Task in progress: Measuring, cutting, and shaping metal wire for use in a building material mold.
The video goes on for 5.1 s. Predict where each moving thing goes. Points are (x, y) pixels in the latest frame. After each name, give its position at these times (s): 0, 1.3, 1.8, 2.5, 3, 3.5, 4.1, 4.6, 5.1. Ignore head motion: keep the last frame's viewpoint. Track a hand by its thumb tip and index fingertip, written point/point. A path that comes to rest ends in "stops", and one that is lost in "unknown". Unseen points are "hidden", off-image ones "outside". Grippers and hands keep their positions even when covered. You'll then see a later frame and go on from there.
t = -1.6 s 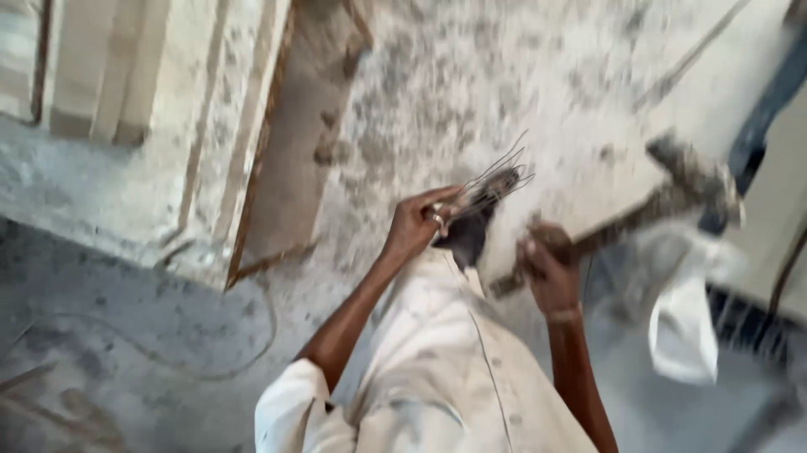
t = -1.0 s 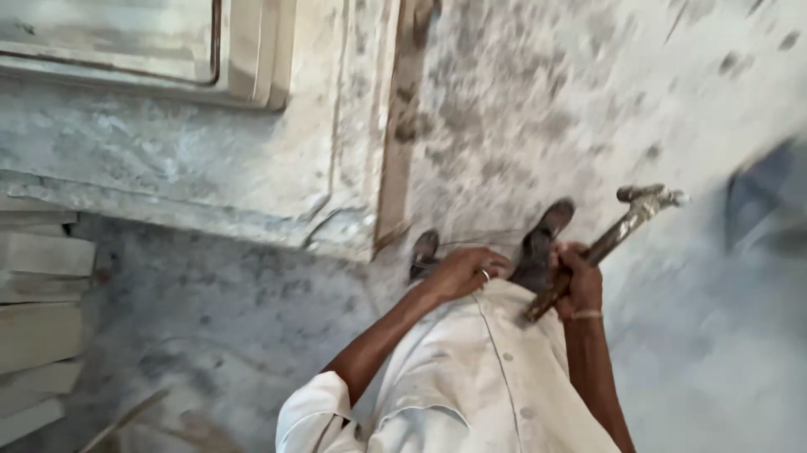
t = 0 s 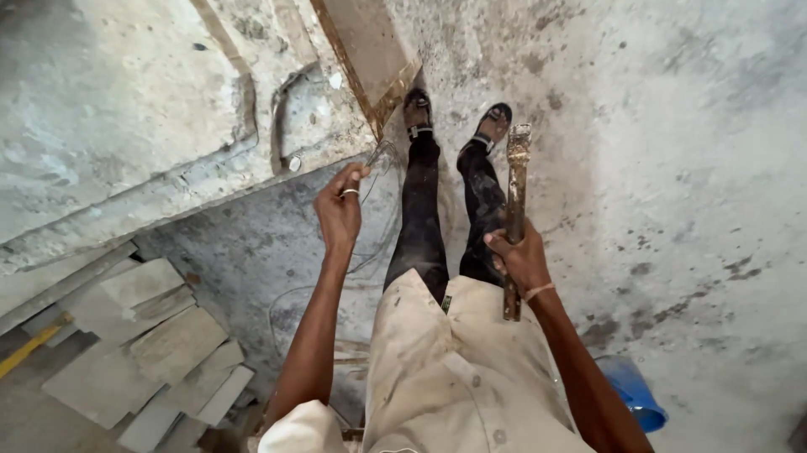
cement-crusted hammer: (516, 208) (401, 193) (458, 184) (459, 123) (434, 153) (403, 193) (401, 203) (445, 161) (463, 133)
bundle of thin metal wires: (368, 195) (352, 196) (351, 192) (342, 181) (356, 190) (359, 190) (354, 195) (370, 167) (354, 178)
left hand: (355, 174)/(359, 166) (331, 179)/(332, 170) (333, 179)/(334, 169) (363, 199)/(370, 190) (349, 167)/(356, 159) (349, 172)/(354, 162) (347, 172)/(353, 163) (378, 198)/(386, 188) (361, 206)/(369, 196)
right hand: (487, 234)/(498, 218) (390, 227)/(397, 223) (407, 222)/(416, 227) (407, 144)/(427, 148) (403, 179)/(416, 188) (377, 219)/(390, 224) (376, 228)/(389, 232) (405, 181)/(419, 188) (420, 147)/(436, 148)

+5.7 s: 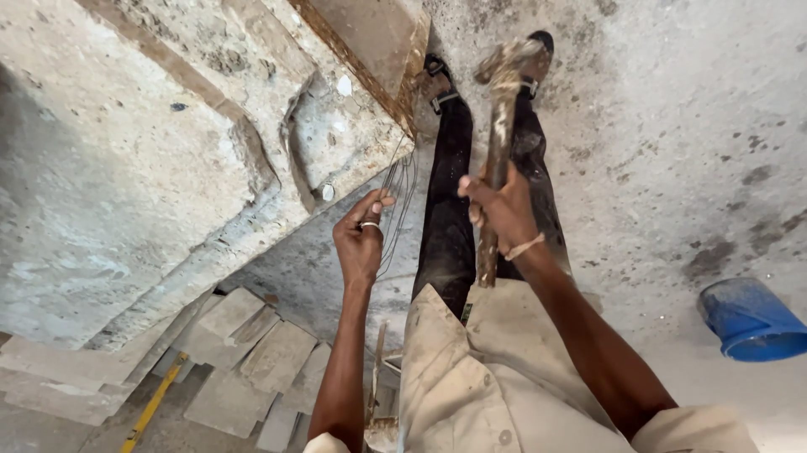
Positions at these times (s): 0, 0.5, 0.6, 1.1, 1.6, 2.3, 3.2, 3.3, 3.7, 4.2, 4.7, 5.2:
cement-crusted hammer: (499, 141) (474, 188) (463, 200) (621, 206) (496, 176) (520, 81) (498, 167) (513, 168) (465, 194) (507, 130) (533, 86) (516, 160)
bundle of thin metal wires: (396, 201) (396, 200) (395, 197) (394, 200) (400, 195) (411, 181) (396, 186) (395, 186) (398, 181) (406, 180) (417, 177) (410, 196)
left hand: (377, 205)/(380, 190) (380, 207)/(385, 193) (380, 207)/(385, 193) (380, 205)/(383, 190) (394, 210)/(400, 198) (399, 209)/(405, 195) (383, 186)/(389, 171) (382, 188)/(388, 173) (387, 186)/(392, 172) (421, 205)/(431, 192) (399, 201)/(407, 188) (390, 178)/(394, 164)
right hand: (464, 179)/(482, 176) (444, 231)/(460, 236) (437, 243)/(451, 245) (470, 249)/(482, 255) (456, 217)/(471, 220) (475, 94)/(491, 96) (469, 211)/(482, 216) (473, 220)/(485, 225) (446, 230)/(459, 234) (462, 170)/(473, 170) (484, 106)/(503, 106) (479, 203)/(495, 202)

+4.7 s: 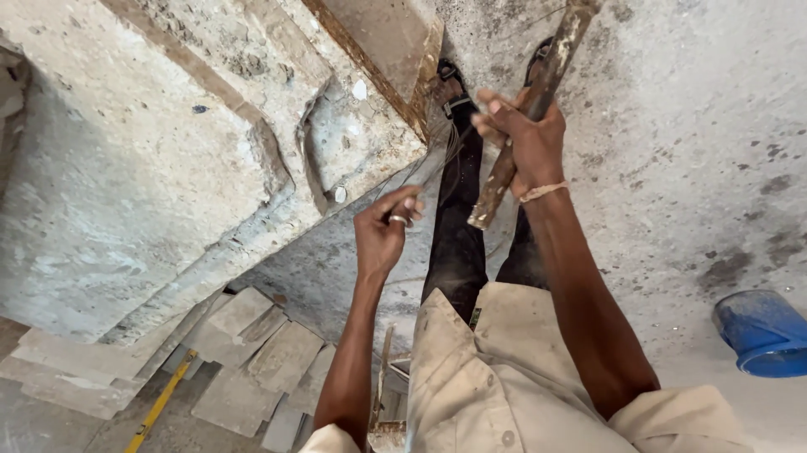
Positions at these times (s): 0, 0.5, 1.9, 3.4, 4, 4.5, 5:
cement-crusted hammer: (545, 86) (526, 161) (537, 164) (535, 109) (560, 160) (508, 186) (493, 200)
bundle of thin metal wires: (426, 176) (419, 196) (422, 189) (426, 204) (420, 186) (421, 183) (424, 201)
left hand: (408, 201)/(416, 188) (400, 177)/(403, 164) (399, 181)/(401, 166) (408, 188)/(410, 175) (409, 171)/(412, 157) stops
right hand: (494, 105)/(514, 106) (488, 203)/(504, 203) (491, 228)/(501, 232) (495, 123)/(509, 127) (508, 209)/(526, 218) (478, 226)/(487, 225) (472, 244)/(482, 239)

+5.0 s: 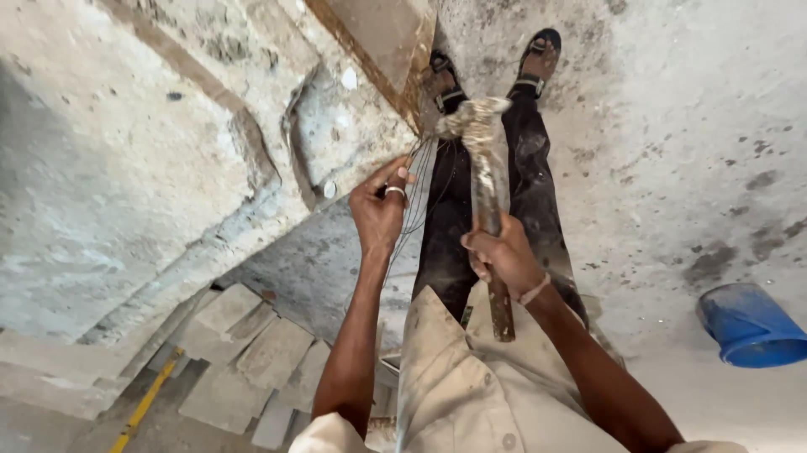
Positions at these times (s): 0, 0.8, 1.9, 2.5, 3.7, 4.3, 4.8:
cement-crusted hammer: (487, 195) (530, 153) (540, 165) (691, 197) (613, 110) (531, 179) (623, 195)
bundle of thin metal wires: (416, 195) (446, 195) (416, 183) (411, 185) (469, 190) (424, 202) (422, 192)
left hand: (401, 167)/(402, 153) (468, 224)/(477, 209) (397, 191)/(406, 182) (398, 182)/(406, 175) (454, 217)/(461, 213) (398, 169)/(403, 166) (400, 164)/(403, 159)
right hand: (465, 239)/(475, 234) (483, 196)/(499, 193) (503, 198)/(520, 191) (543, 229)/(546, 236) (541, 148)/(564, 150) (496, 225)/(511, 222) (487, 252)/(499, 260)

